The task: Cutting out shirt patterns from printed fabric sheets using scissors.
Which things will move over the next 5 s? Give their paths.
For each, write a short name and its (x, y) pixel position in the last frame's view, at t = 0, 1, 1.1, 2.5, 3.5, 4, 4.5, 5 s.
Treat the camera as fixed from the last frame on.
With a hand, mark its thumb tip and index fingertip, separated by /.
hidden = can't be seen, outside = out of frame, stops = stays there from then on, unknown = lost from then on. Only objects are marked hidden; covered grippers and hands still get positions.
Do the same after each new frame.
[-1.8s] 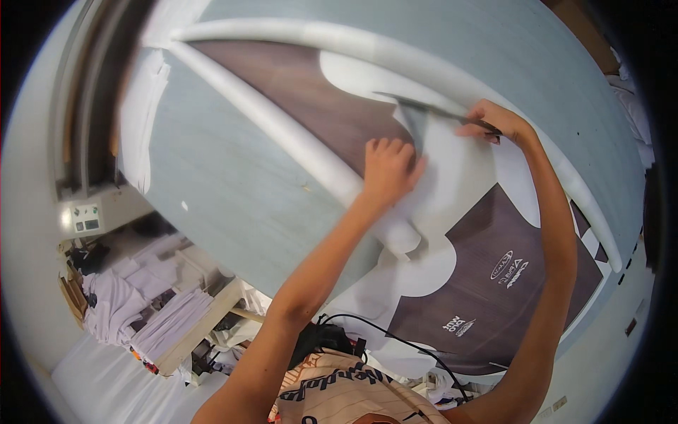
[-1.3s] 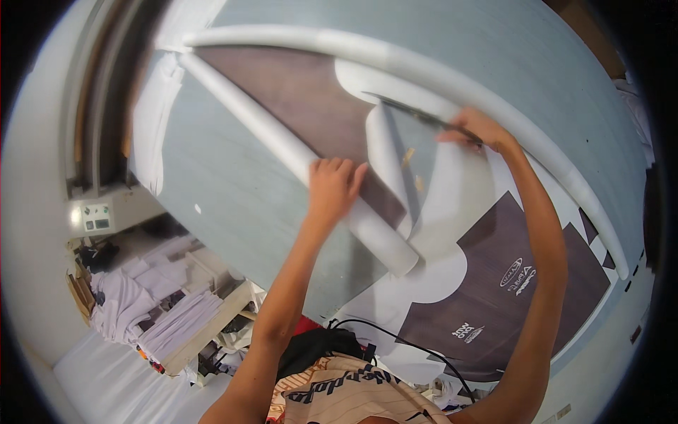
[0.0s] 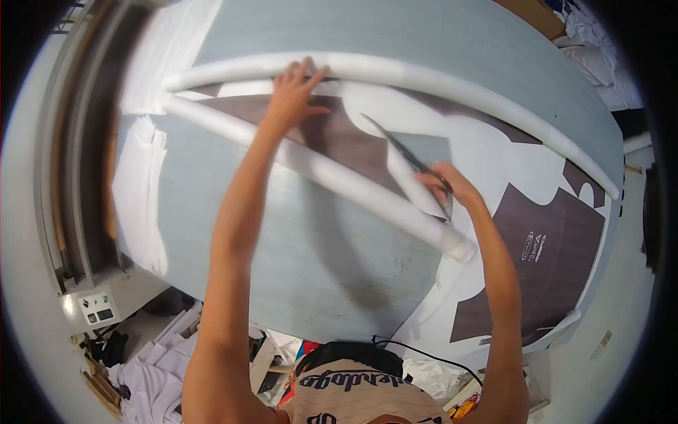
large black scissors: (408, 156) (390, 139) (392, 137) (390, 102) (324, 92) (294, 91) (260, 91) (235, 93)
curled plain brown pattern piece: (323, 148) (318, 155) (319, 156) (327, 136) (306, 135) (295, 141) (283, 154) (273, 157)
long white roll of printed sheet: (413, 76) (403, 70) (403, 69) (388, 67) (363, 55) (346, 51) stops
left hand: (326, 105)/(329, 67) (320, 98)/(328, 57) (320, 98)/(328, 57) (305, 117)/(315, 67) (262, 116)/(264, 64) (238, 119)/(234, 71) (216, 129)/(198, 97) (209, 152)/(188, 131)
right hand: (415, 178)/(436, 188) (395, 154)/(414, 168) (398, 153)/(418, 167) (399, 115)/(419, 113) (331, 106)/(356, 98) (303, 100)/(323, 96) (267, 102)/(291, 87) (236, 102)/(258, 93)

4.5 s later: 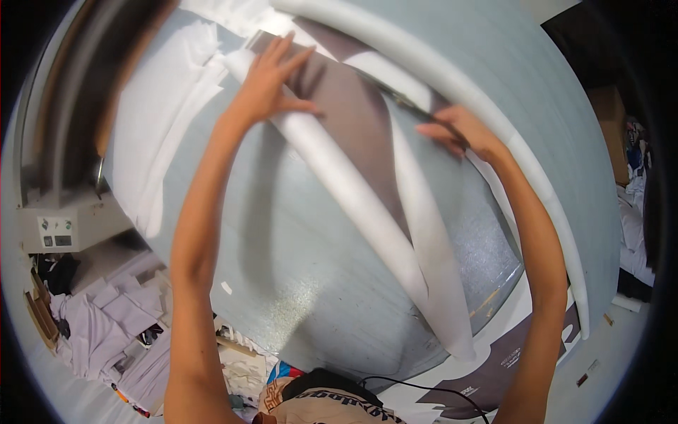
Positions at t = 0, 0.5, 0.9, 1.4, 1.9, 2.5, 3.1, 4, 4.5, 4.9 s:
large black scissors: (415, 109) (379, 84) (344, 61) (304, 37) (460, 217) (433, 368) outside outside outside outside
curled plain brown pattern piece: (360, 170) (337, 164) (332, 165) (327, 173) (319, 221) (290, 257) (336, 355) stops
long metal ruler: hidden hidden hidden hidden hidden hidden (456, 357) (456, 357) (466, 355) (476, 359)
left hand: (313, 105)/(317, 48) (290, 134)/(272, 84) (287, 145)/(270, 104) (287, 134)/(258, 103) (232, 162)/(200, 148) (156, 217)/(153, 212) (393, 398)/(386, 392) outside/(410, 423) (452, 418)/(461, 408) (461, 419)/(471, 409)
right hand: (418, 132)/(456, 137) (375, 97)/(412, 110) (340, 75)/(377, 80) (309, 56)/(342, 62) (449, 248)/(462, 259) (406, 387)/(412, 392) outside outside outside outside

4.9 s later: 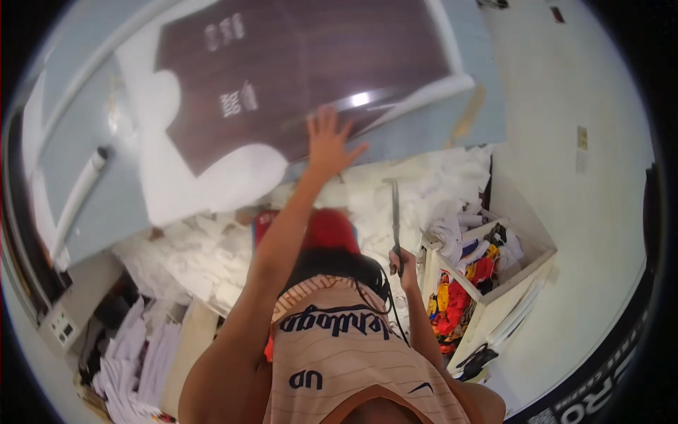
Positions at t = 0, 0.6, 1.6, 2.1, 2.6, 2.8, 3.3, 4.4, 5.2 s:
large black scissors: (396, 228) (338, 199) (313, 183) (279, 158) (260, 150) (248, 152) (211, 188) (207, 210) (204, 157)
brown shirt pattern sheet with logos: (307, 69) (310, 79) (309, 69) (285, 60) (278, 49) (279, 46) (270, 54) (281, 68) (321, 47)
long metal ruler: (366, 100) (344, 102) (344, 102) (344, 102) hidden hidden hidden hidden hidden
left hand: (365, 146)/(350, 118) (285, 177)/(287, 177) (275, 171)/(279, 175) (261, 184)/(266, 189) (261, 189)/(268, 193) (265, 189)/(272, 193) (250, 210)/(261, 216) (170, 182)/(157, 166) (193, 171)/(176, 149)
right hand: (390, 252)/(392, 262) (344, 221)/(354, 226) (316, 197)/(334, 203) (297, 174)/(315, 168) (279, 156)/(288, 151) (267, 158)/(276, 151) (220, 200)/(235, 187) (203, 228)/(216, 235) (194, 171)/(214, 180)

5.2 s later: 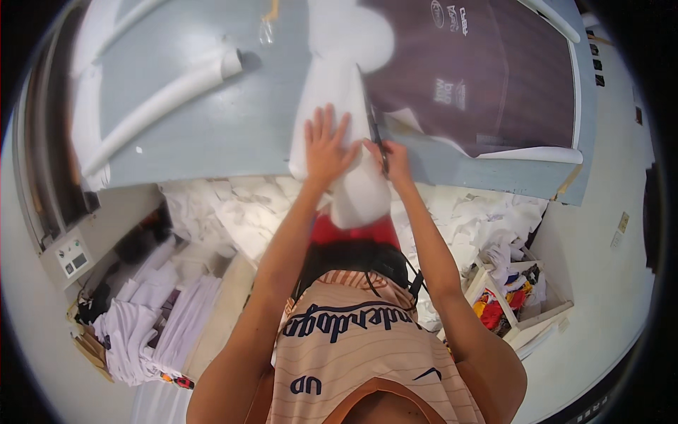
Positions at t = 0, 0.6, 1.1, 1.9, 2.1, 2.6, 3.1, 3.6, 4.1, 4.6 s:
large black scissors: (376, 135) (392, 40) outside outside outside (614, 251) (604, 282) (613, 236) (599, 253) (589, 253)
brown shirt pattern sheet with logos: (487, 79) (547, 50) (603, 85) (626, 105) hidden hidden (616, 178) (608, 157) (604, 146) (602, 154)
long metal ruler: hidden hidden hidden hidden hidden hidden (591, 200) (569, 172) stops
left hand: (355, 142)/(347, 113) (365, 153)/(371, 104) (438, 181)/(457, 128) (479, 211)/(509, 160) (479, 197)/(500, 148) (624, 206)/(626, 183) (597, 244)/(600, 230) (589, 228)/(598, 208) (592, 239)/(598, 218) (592, 233)/(597, 226)
right hand: (362, 143)/(376, 160) (378, 60)/(394, 92) outside/(466, 29) outside outside/(512, 1) (607, 265)/(601, 275) (599, 289)/(593, 299) (608, 238)/(604, 236) (595, 254)/(590, 259) (584, 266)/(581, 273)

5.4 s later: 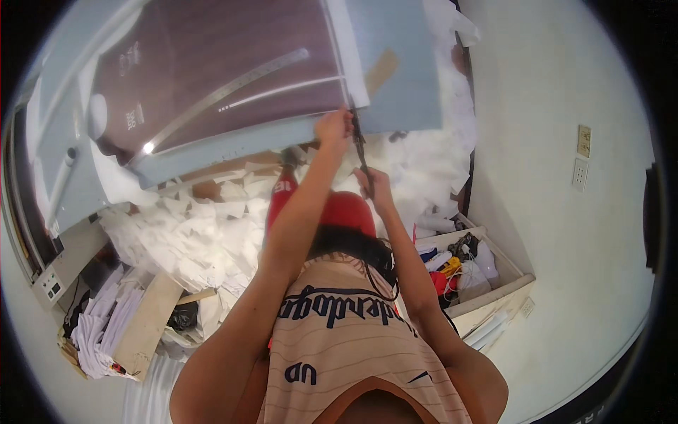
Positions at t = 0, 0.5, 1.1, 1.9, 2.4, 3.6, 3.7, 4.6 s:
large black scissors: (360, 148) (364, 149) (366, 153) (362, 145) (356, 119) (346, 61) (345, 56) (332, 21)
brown shirt pattern sheet with logos: (217, 64) (225, 64) (225, 62) (223, 64) (220, 59) (224, 42) (221, 42) (216, 34)
right hand: (354, 169)/(362, 184) (359, 173)/(363, 185) (359, 175)/(370, 193) (355, 157)/(366, 178) (351, 134)/(356, 148) (340, 73)/(349, 92) (336, 67)/(348, 86) (324, 32)/(339, 50)

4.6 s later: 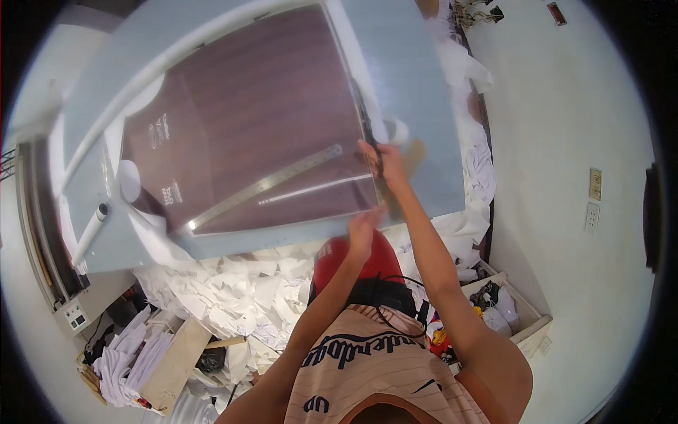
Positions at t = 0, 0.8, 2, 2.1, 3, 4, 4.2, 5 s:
large black scissors: (368, 129) (359, 94) (361, 20) (365, 27) outside outside outside outside
brown shirt pattern sheet with logos: (249, 127) (250, 126) (243, 122) (231, 132) (250, 102) stops
left hand: (374, 209)/(379, 210) (375, 206)/(380, 206) (377, 202)/(381, 200) (372, 210)/(373, 209) outside (345, 4)/outside stops
right hand: (362, 143)/(376, 161) (350, 105)/(365, 122) (352, 19)/(366, 35) (362, 30)/(376, 50) outside outside outside outside

